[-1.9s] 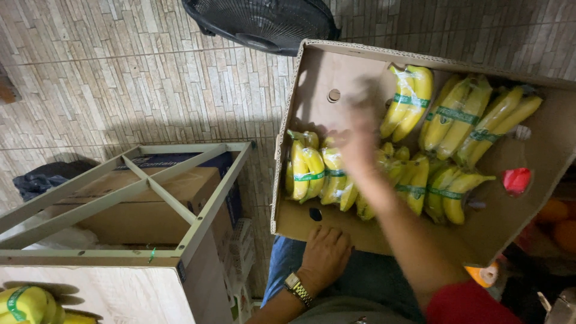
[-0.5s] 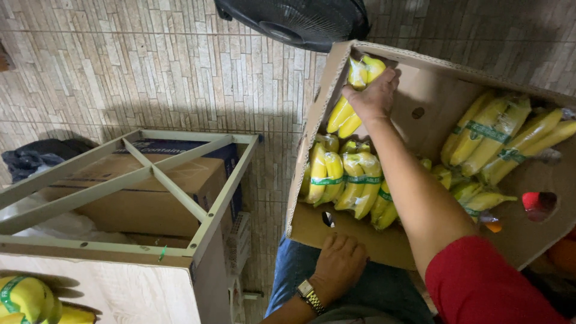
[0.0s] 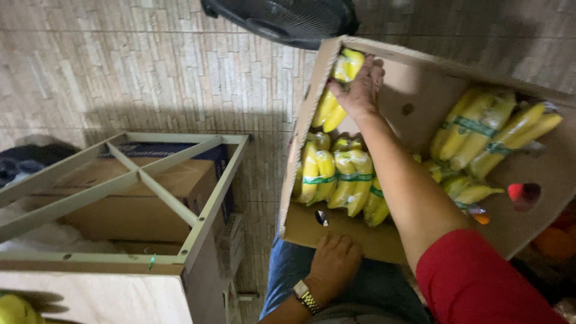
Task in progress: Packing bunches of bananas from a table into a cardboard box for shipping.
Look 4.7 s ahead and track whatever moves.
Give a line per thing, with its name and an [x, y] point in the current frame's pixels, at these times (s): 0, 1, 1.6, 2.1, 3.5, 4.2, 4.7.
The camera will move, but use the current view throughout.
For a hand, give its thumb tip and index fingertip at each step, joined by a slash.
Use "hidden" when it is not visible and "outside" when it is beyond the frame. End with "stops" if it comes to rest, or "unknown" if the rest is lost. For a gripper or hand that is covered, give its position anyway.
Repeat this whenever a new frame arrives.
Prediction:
open cardboard box: [428, 153] [448, 165] [438, 162] [416, 153] [438, 162] [445, 156] [445, 155]
wrapped banana bunch with green tape: [337, 92] [353, 89] stops
wrapped banana bunch with green tape: [477, 128] [469, 132] [372, 111] [339, 89] [330, 99] stops
wrapped banana bunch with green tape: [450, 121] [450, 121] [450, 121] [450, 121] [460, 118] [462, 112] [403, 132]
left hand: [360, 251]/[355, 254] [314, 199]/[284, 170] [313, 193]/[288, 169] [312, 194]/[289, 167] stops
right hand: [331, 83]/[374, 55] [480, 124]/[508, 113] [353, 140]/[337, 140] [324, 130]/[323, 132] [444, 106]/[490, 111] [435, 119]/[489, 94] [391, 110]/[427, 105]

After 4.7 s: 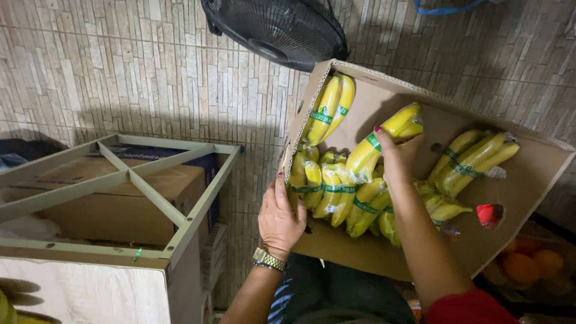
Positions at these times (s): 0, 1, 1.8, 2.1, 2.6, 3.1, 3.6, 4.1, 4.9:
wrapped banana bunch with green tape: [382, 142] [355, 124] [370, 122] stops
wrapped banana bunch with green tape: [475, 165] [475, 165] [475, 165] [484, 160] [417, 168] [341, 146] [338, 134] [346, 123] [346, 123]
wrapped banana bunch with green tape: [452, 155] [452, 155] [452, 155] [452, 155] [452, 155] [452, 155] [452, 155] [452, 155] [465, 153]
right hand: [374, 127]/[405, 126] [345, 111]/[386, 106] [462, 153]/[481, 165] [451, 161]/[478, 167] [418, 181]/[431, 152] [357, 139]/[328, 137] [350, 124]/[337, 119] [456, 163]/[473, 162] [443, 148]/[488, 154]

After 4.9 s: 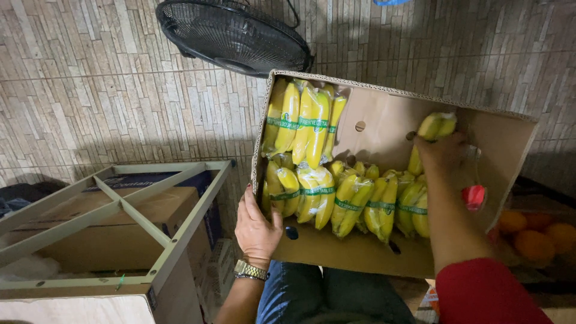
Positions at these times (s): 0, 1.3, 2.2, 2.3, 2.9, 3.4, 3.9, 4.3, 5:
open cardboard box: [389, 176] [393, 167] [393, 165] [395, 165] [393, 164] [393, 165] [379, 177] stops
wrapped banana bunch with green tape: [429, 140] [355, 127] [367, 125] [362, 126] [349, 122] [354, 125] [388, 187] [375, 214] [353, 204]
left hand: [272, 210]/[248, 188] [272, 208]/[249, 187] [272, 209]/[249, 187] [273, 209]/[249, 187] [274, 210]/[250, 188] [274, 209]/[250, 187] [340, 225]/[333, 200] [352, 229]/[357, 224] [330, 214]/[329, 203]
right hand: [416, 136]/[464, 135] [347, 119]/[378, 117] [374, 115]/[396, 123] [362, 115]/[389, 120] [346, 121]/[378, 114] [349, 119]/[378, 111] [408, 157]/[389, 158] [386, 168]/[367, 174] [361, 168]/[346, 175]

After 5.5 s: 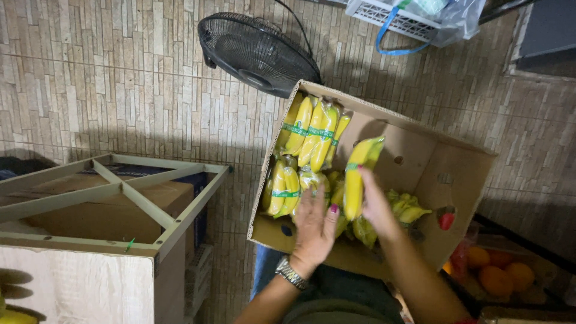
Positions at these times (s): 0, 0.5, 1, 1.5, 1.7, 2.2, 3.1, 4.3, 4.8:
wrapped banana bunch with green tape: [358, 175] [360, 147] [365, 158] [365, 152] [396, 162] [417, 166] [423, 169] [422, 164] [420, 164]
left hand: [335, 210]/[322, 182] [279, 217]/[261, 196] [281, 215]/[265, 197] [281, 214]/[267, 198] [281, 215]/[267, 199] stops
right hand: [358, 168]/[349, 172] [357, 139]/[370, 149] [359, 152]/[361, 165] [361, 148]/[359, 157] [393, 158]/[395, 156] [420, 161]/[434, 162] [410, 162]/[420, 164] [403, 175]/[435, 165] [405, 179]/[427, 167]

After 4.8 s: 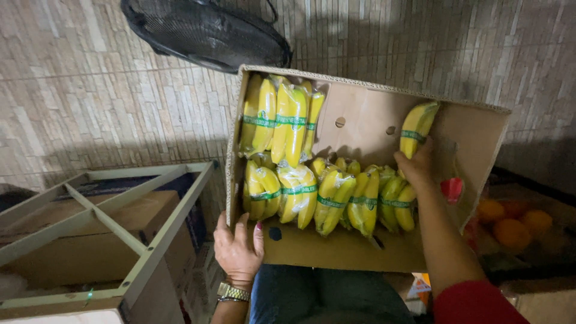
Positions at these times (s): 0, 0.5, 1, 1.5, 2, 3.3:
wrapped banana bunch with green tape: [416, 133] [360, 126] [353, 124] [352, 138] [342, 124] [293, 197]
right hand: [400, 154]/[424, 136] [356, 155]/[381, 120] [358, 152]/[371, 111] [368, 164]/[365, 121] [335, 149]/[348, 138] [276, 225]/[309, 204]

